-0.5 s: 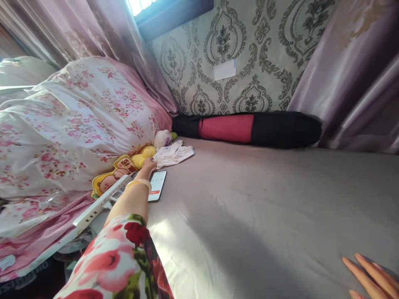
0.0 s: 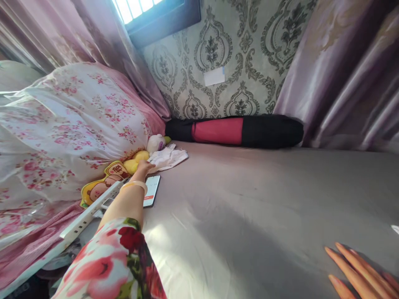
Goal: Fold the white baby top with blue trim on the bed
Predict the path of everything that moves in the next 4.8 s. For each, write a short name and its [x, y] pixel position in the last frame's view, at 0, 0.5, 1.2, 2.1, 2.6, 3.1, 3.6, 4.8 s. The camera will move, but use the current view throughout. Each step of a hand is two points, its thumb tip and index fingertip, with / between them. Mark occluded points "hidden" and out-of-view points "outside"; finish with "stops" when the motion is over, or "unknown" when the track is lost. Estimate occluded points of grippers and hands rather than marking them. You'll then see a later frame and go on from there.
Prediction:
white baby top with blue trim: [171, 156] [175, 153] [245, 158] [261, 172] [291, 208] [286, 217] [286, 226] [256, 164]

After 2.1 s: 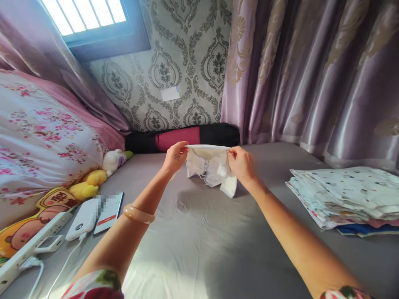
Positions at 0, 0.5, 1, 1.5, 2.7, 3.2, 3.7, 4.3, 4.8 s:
white baby top with blue trim: [211, 164] [227, 182] [228, 191] [225, 195] [203, 158] [204, 151] [210, 177] [210, 172] [208, 155]
left hand: [186, 153]/[190, 144] [194, 166]/[197, 167] [202, 175]/[202, 170] [197, 170]/[195, 169] [182, 140]/[180, 141] unknown
right hand: [229, 152]/[227, 152] [242, 152]/[240, 150] [241, 164]/[239, 164] [236, 168]/[235, 168] [223, 132]/[222, 136] [224, 130]/[222, 134] [223, 147]/[228, 148] [226, 147]/[226, 148] [227, 132]/[227, 135]

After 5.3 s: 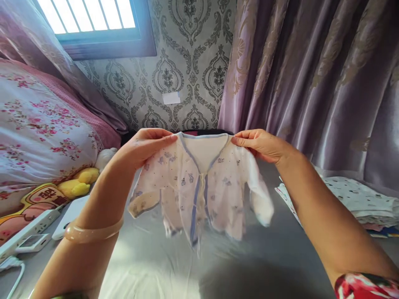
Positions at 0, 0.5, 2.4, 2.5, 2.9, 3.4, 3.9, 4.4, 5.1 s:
white baby top with blue trim: [202, 183] [205, 219] [202, 193] [202, 192] [202, 193] [202, 193] [202, 192] [201, 193] [200, 188]
left hand: [178, 140]/[177, 144] [189, 183]/[189, 185] unknown
right hand: [230, 142]/[229, 146] [219, 183]/[218, 185] [225, 168]/[226, 173] [227, 171]/[228, 173] [231, 173]/[236, 175] [241, 175]/[245, 175] [248, 173]/[246, 172] [207, 176]/[211, 170] [205, 188]/[205, 189]

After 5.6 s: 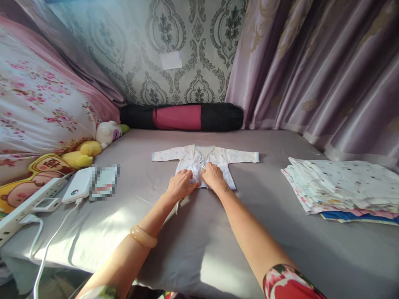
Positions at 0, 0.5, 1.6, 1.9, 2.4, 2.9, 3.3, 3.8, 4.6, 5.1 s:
left hand: [198, 183]/[193, 180] [194, 178]/[197, 177] [180, 184]/[178, 176] [178, 181]/[180, 176] [174, 184]/[180, 182] [183, 180]/[187, 181] [199, 185]/[200, 186] [198, 182]/[199, 186] [203, 176]/[199, 181] [201, 179]/[201, 181]
right hand: [206, 171]/[207, 169] [208, 166]/[210, 167] [228, 182]/[227, 176] [228, 187]/[226, 180] [236, 189]/[229, 183] [227, 179]/[228, 184] [202, 153]/[202, 155] [200, 156]/[201, 156] [208, 156]/[204, 156] [211, 156]/[206, 156]

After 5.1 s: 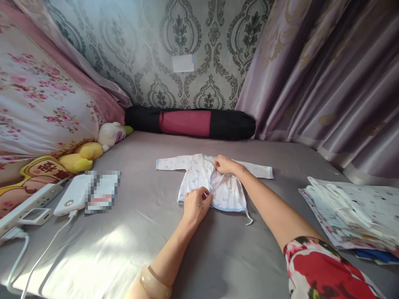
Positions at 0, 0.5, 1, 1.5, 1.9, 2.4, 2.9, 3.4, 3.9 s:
right hand: [219, 168]/[214, 167] [220, 171]/[211, 170] [217, 167]/[210, 168] [215, 165]/[212, 164] [213, 167]/[207, 167] [201, 155]/[203, 155] [209, 153]/[206, 155] [213, 170]/[208, 171] [212, 168]/[212, 165]

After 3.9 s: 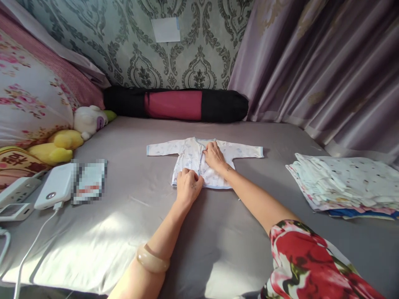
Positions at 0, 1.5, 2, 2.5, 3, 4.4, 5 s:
left hand: [198, 178]/[198, 182] [209, 181]/[210, 171] [210, 184]/[210, 172] [189, 178]/[189, 179] [190, 180]/[191, 184] [194, 182]/[185, 191] [190, 194]/[185, 200]
right hand: [206, 151]/[206, 148] [211, 166]/[213, 156] [211, 145]/[215, 139] [188, 152]/[189, 145] [184, 143]/[189, 138] [206, 173]/[206, 164] [217, 170]/[224, 160]

